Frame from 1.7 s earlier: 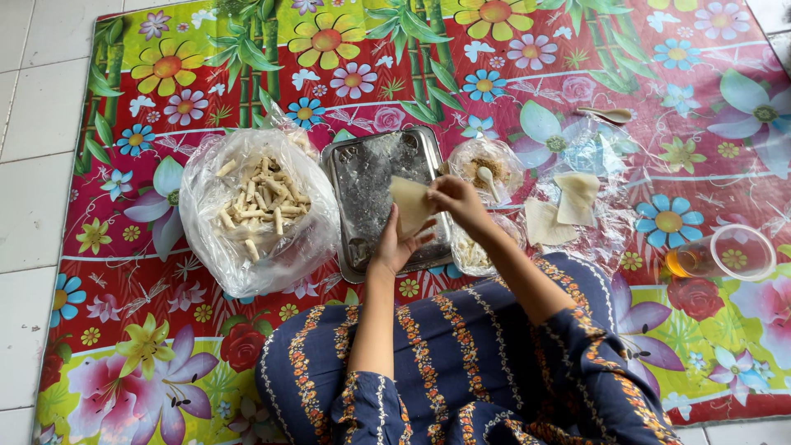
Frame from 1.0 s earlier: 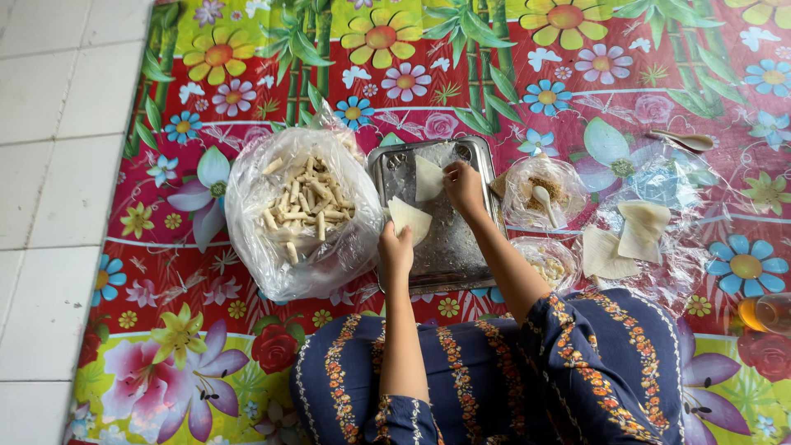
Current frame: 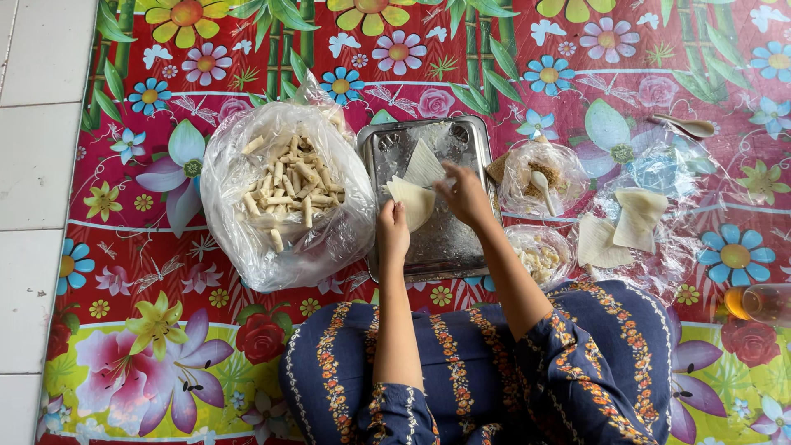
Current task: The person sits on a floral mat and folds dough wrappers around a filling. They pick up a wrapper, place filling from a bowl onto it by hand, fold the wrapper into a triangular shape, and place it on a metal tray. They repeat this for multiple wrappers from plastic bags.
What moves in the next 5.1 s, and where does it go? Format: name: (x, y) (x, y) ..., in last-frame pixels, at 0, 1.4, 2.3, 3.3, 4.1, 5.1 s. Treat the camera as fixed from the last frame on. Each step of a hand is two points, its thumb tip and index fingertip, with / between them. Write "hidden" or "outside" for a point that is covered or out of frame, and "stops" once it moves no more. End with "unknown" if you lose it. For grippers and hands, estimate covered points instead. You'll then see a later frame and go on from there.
stack of dough wrappers: (412, 201) (407, 205) (404, 225) (392, 216) (385, 214) (408, 213)
triangular dough wrapper: hidden (447, 171) (429, 191) stops
triangular dough wrapper: hidden hidden hidden (430, 213) (430, 205) (434, 191)
left hand: (400, 201)/(401, 213) (402, 217)/(385, 208) (405, 233)/(387, 219) (392, 222)/(380, 215) (409, 214)/(402, 206) (392, 196)/(400, 192)
right hand: (437, 186)/(444, 167) (450, 169)/(454, 166) (447, 191)/(449, 190) (435, 205)/(445, 202) (443, 219)/(447, 211) (427, 209)/(428, 206)

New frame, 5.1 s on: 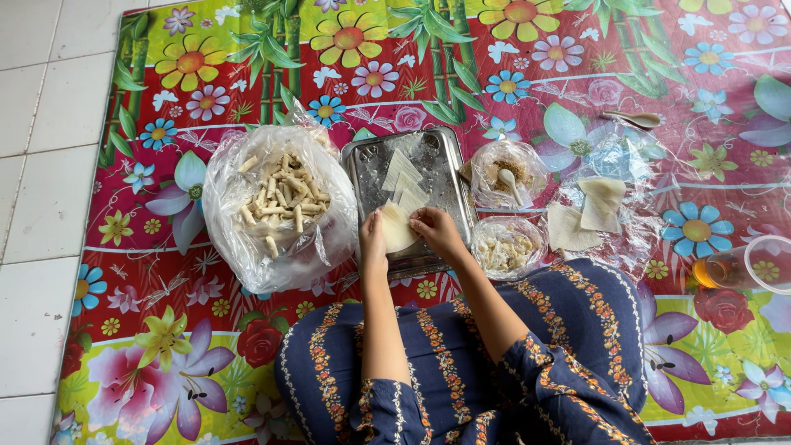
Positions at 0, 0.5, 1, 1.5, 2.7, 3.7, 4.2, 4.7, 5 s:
stack of dough wrappers: (394, 227) (399, 228) (382, 227) (390, 226) (390, 234) (369, 223) (461, 230) (630, 213) (630, 213)
left hand: (378, 212)/(386, 209) (385, 220)/(388, 215) (367, 225)/(364, 217) (369, 216)/(369, 209) (400, 234)/(390, 221) (365, 227)/(351, 212) (428, 230)/(423, 208) (404, 223)/(404, 215) (407, 224)/(407, 216)
right hand: (411, 222)/(412, 220) (414, 222)/(416, 217) (426, 221)/(435, 216) (428, 222)/(435, 219) (433, 231)/(438, 229) (431, 235)/(439, 228) (470, 220)/(469, 210) (555, 219)/(559, 209) (515, 229)/(525, 228)

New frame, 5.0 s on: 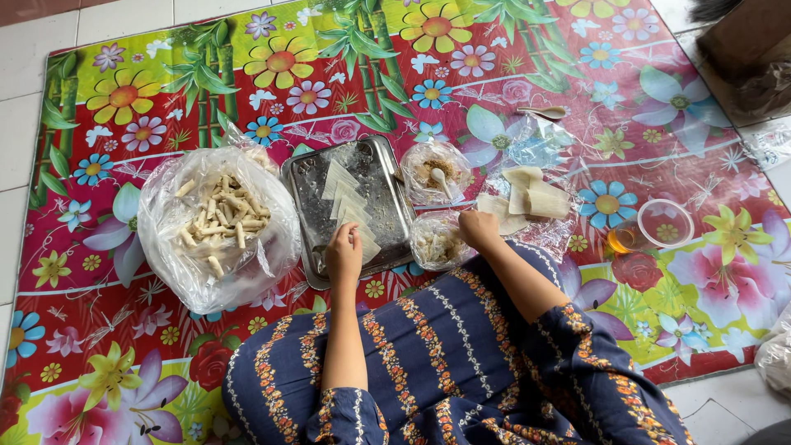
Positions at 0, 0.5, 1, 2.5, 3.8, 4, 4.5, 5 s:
plastic-lined bowl of pale filling: (440, 241) (446, 230) (450, 228) stops
left hand: (355, 231)/(355, 224) (343, 240)/(340, 234) (340, 236)/(339, 230) (365, 247)/(342, 225) (367, 251)/(343, 229) stops
right hand: (459, 231)/(468, 229) (468, 224)/(471, 221) (472, 223)/(474, 219) (358, 217)/(371, 173) (356, 218)/(372, 174) (356, 216)/(372, 172) (388, 218)/(353, 214) (385, 239)/(351, 220)

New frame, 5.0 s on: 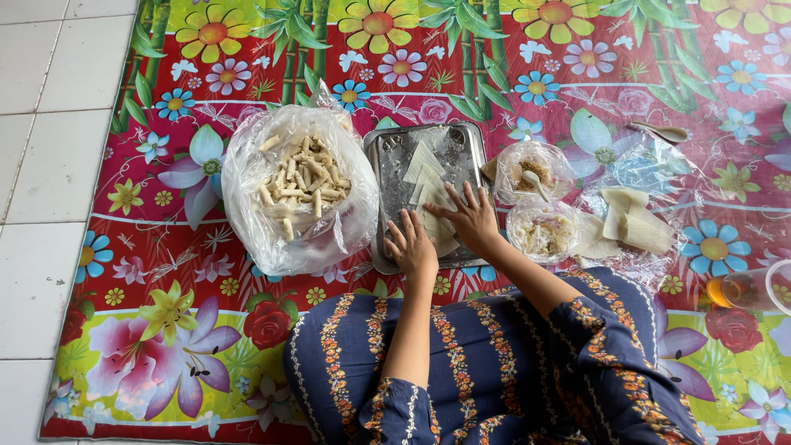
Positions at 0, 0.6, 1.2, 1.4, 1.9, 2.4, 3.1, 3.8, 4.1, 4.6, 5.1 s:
plastic-lined bowl of pale filling: (541, 231) (541, 231) (541, 231) (541, 231) (541, 230) (550, 232) (546, 228) (543, 228) (555, 229) (568, 225) (556, 233)
left hand: (432, 238)/(411, 211) (433, 237)/(413, 210) (432, 235)/(412, 209) (432, 234)/(413, 206) (432, 235)/(414, 207) (431, 238)/(421, 203) (437, 243)/(423, 203) (438, 244)/(425, 205) (439, 245)/(425, 206) (443, 250)/(428, 206) (446, 249)/(435, 207)
right hand: (454, 228)/(424, 203) (459, 234)/(429, 219) (477, 196)/(451, 163) (528, 195)/(515, 188) (553, 223)/(576, 210) (570, 216)/(577, 215) (571, 219)/(577, 206) (552, 204)/(557, 203) (577, 212)/(582, 204) (488, 213)/(484, 202) (573, 238)/(563, 232)

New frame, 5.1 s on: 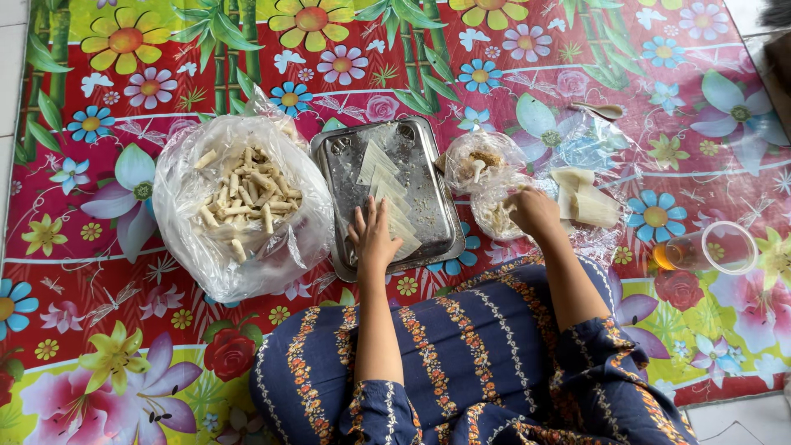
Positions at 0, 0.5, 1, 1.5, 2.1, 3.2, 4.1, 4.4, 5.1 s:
triangular dough wrapper: (376, 163) (376, 163) (376, 163) (376, 163) (376, 163) (376, 163) (376, 155) (384, 137) (391, 144)
plastic-lined bowl of pale filling: (501, 213) (497, 210) (497, 206) (496, 203) (489, 216) (489, 216) (489, 216) (489, 216) (478, 216)
left hand: (398, 241)/(383, 199) (396, 240)/(383, 199) (396, 239)/(382, 200) (397, 240)/(381, 199) (403, 247)/(380, 199) (405, 248)/(381, 202) (406, 248)/(383, 202) (406, 247)/(382, 200) (397, 243)/(371, 212)
right hand: (517, 215)/(508, 210) (510, 213)/(494, 219) (493, 218)/(497, 213) (503, 207)/(503, 206) (433, 207)/(430, 191) (394, 187)/(405, 123) (388, 163)/(402, 109) (399, 145)/(399, 124) (494, 232)/(497, 228)

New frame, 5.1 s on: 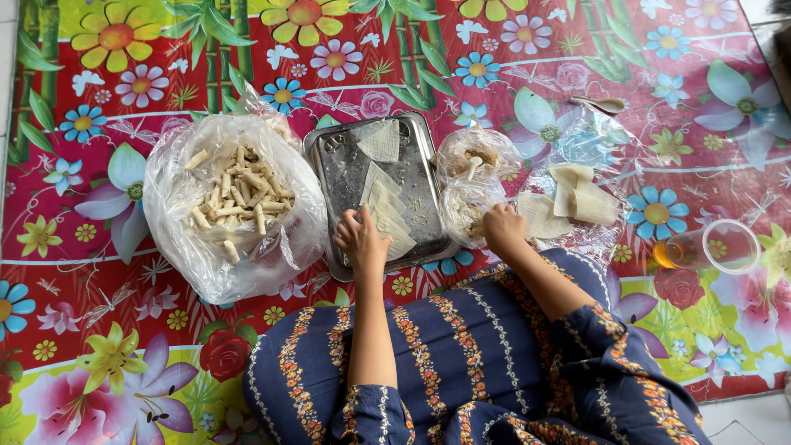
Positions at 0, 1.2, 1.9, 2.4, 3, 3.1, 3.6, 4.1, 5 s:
plastic-lined bowl of pale filling: (471, 211) (466, 206) (494, 215) stops
white plastic spoon: (473, 166) (473, 166) (473, 166) (473, 166) (473, 166) (473, 166) (473, 166) (480, 160) (491, 150)
left hand: (390, 240)/(364, 209) (378, 222)/(370, 210) (372, 215)/(364, 204) (378, 211)/(367, 198) (376, 212)/(366, 198) (375, 213)/(365, 198) (372, 211)/(363, 198) (356, 220)/(353, 219) (363, 245)/(347, 244)
right hand: (488, 228)/(490, 224) (471, 221)/(476, 216) (457, 199)/(459, 179) (415, 144)/(405, 124) (413, 149)/(401, 141) (411, 142)/(398, 131) (421, 147)/(405, 144) (461, 175)/(465, 173) (509, 135)/(499, 138)

